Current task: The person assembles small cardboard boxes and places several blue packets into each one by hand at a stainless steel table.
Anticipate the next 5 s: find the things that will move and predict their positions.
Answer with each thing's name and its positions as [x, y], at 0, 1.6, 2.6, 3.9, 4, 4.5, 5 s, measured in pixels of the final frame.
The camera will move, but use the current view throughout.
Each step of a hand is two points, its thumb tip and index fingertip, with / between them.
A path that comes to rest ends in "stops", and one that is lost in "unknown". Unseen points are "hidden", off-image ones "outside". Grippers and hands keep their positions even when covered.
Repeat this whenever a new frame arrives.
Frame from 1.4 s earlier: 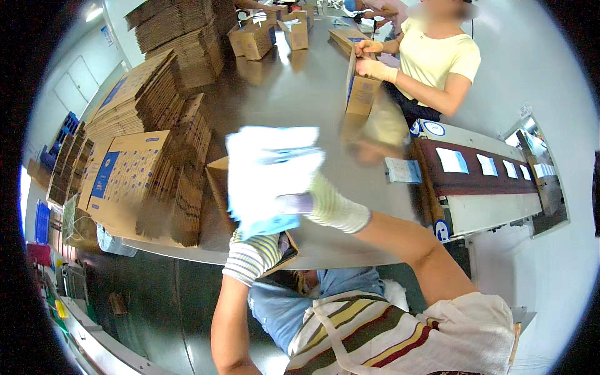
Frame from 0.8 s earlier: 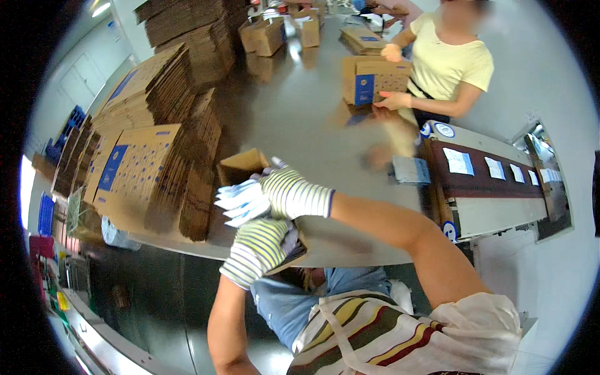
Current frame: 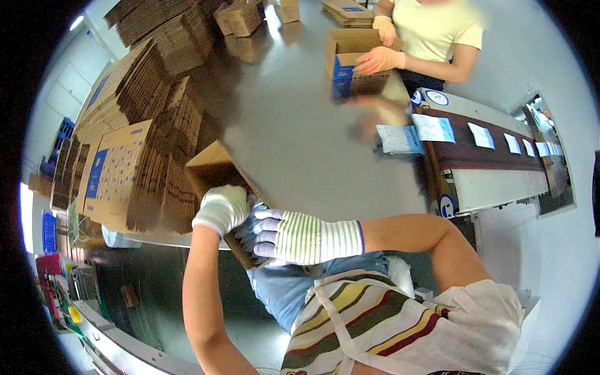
brown cardboard box with blue label: [230, 202] [244, 208] [257, 199] [257, 23] stops
brown cardboard box with blue label: [112, 175] [112, 175] [112, 175] [108, 185] [110, 180] [104, 199] [238, 191]
bunch of blue and white packets: [247, 230] [261, 238] [267, 240] hidden hidden hidden hidden
bunch of blue and white packets: [399, 140] [343, 193] [209, 199] hidden hidden hidden hidden
left hand: [247, 203]/[239, 205] [257, 216]/[245, 210] [264, 213]/[251, 208] [155, 150]/[141, 121] [160, 142]/[153, 113] [131, 189]/[126, 178] [130, 281]/[115, 257]
right hand: [270, 255]/[261, 243] [352, 188]/[336, 179] [224, 200]/[205, 135] [280, 200]/[278, 180] [281, 198]/[278, 179] [282, 198]/[280, 182] [333, 99]/[314, 89]

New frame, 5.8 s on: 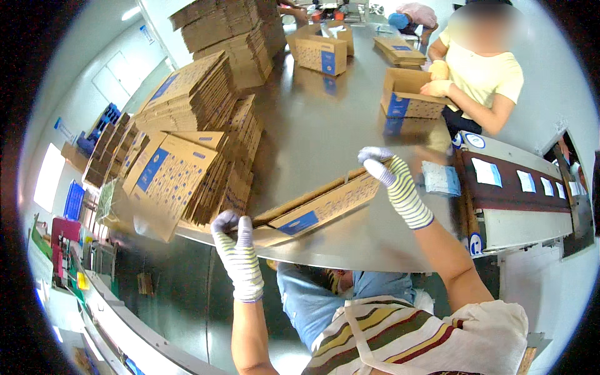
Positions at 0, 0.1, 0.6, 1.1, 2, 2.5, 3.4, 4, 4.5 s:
brown cardboard box with blue label: [309, 210] [305, 205] [301, 200] [304, 195] [312, 204] [299, 216] [315, 209] stops
left hand: [245, 218]/[234, 214] [263, 230]/[249, 209] [248, 200]/[232, 191] [304, 190]/[292, 187] [321, 246]/[314, 226] [245, 263]/[224, 235] [344, 266]/[325, 263] [345, 265]/[331, 257] [345, 264]/[331, 258]
right hand: [368, 165]/[365, 155] [364, 166]/[361, 156] [336, 214]/[356, 204] [324, 178]/[324, 166] [314, 226]/[312, 195] [298, 240]/[297, 219] [314, 201]/[313, 171] stops

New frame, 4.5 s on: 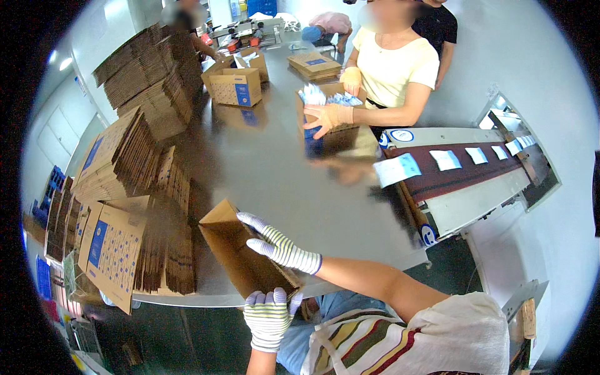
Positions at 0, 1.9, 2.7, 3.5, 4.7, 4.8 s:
brown cardboard box with blue label: [247, 255] [255, 248] [256, 245] [255, 249] [249, 249] [250, 249]
bunch of blue and white packets: hidden [374, 180] [375, 191] [254, 238] [282, 287] [289, 285]
left hand: [297, 295]/[280, 294] [298, 293]/[292, 276] [302, 290]/[292, 274] [297, 290]/[293, 269] [283, 271]/[273, 274] [286, 274]/[273, 276]
right hand: [249, 244]/[240, 217] [361, 173]/[357, 168] [371, 182]/[372, 180] [264, 261]/[256, 243] [292, 299]/[268, 251] [297, 295]/[273, 242]

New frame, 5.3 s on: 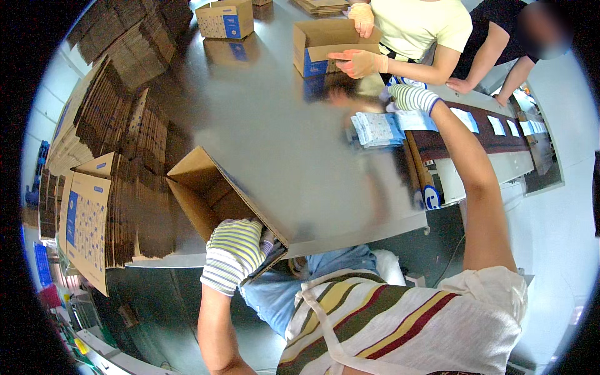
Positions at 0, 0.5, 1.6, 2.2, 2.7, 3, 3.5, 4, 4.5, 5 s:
brown cardboard box with blue label: [227, 212] [210, 225] [197, 252] [200, 233] [234, 214] [234, 213] [220, 222] [209, 228] [208, 247] [189, 245]
bunch of blue and white packets: [268, 246] [267, 248] [256, 255] [246, 255] [257, 257] [255, 258] [255, 258] [259, 256] stops
bunch of blue and white packets: [378, 129] [370, 153] [207, 192] [237, 227] [248, 238] [249, 241] [246, 242] [251, 239] [257, 235] [256, 240]
bunch of blue and white packets: hidden hidden [379, 132] [379, 132] [379, 132] [370, 132] [373, 144] [341, 192] [185, 164] [211, 187]
left hand: [269, 238]/[256, 232] [268, 240]/[254, 236] [228, 203]/[225, 201] [240, 203]/[234, 204] [245, 216]/[236, 202] [244, 216]/[234, 206] [243, 219]/[231, 208] [248, 215]/[235, 202] [258, 207]/[243, 202] [259, 216]/[249, 210]
right hand: [392, 109]/[385, 96] [375, 155]/[374, 135] [235, 209]/[218, 177] [263, 273]/[254, 264] [302, 205]/[298, 181] [361, 131]/[358, 121] [383, 133]/[380, 125] [345, 203]/[337, 192] [199, 178]/[179, 164] [240, 235]/[214, 192]

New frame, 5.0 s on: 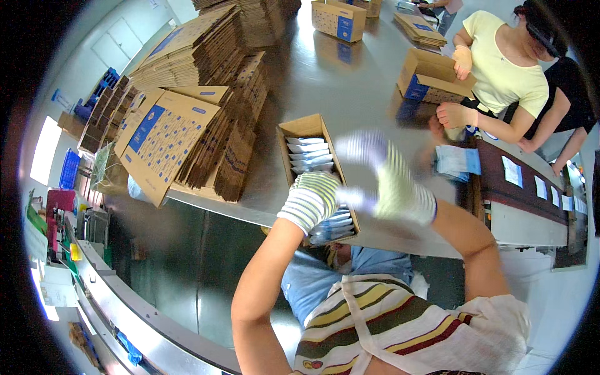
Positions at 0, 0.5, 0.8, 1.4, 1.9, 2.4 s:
brown cardboard box with blue label: [317, 178] [351, 58] [344, 16] stops
brown cardboard box with blue label: [164, 137] [164, 137] [164, 137] [170, 130] [356, 159] [339, 185]
bunch of blue and white packets: [309, 155] [350, 43] hidden hidden hidden hidden
left hand: [339, 197]/[330, 189] [329, 163]/[336, 144] [210, 170]/[201, 142] [174, 205]/[164, 178] [266, 204]/[260, 187] [260, 183]/[238, 169]
right hand: [340, 197]/[336, 152] [356, 120]/[349, 108] [349, 150]/[347, 133] [349, 161]/[351, 143] [447, 124]/[426, 116] [405, 149]/[400, 140]

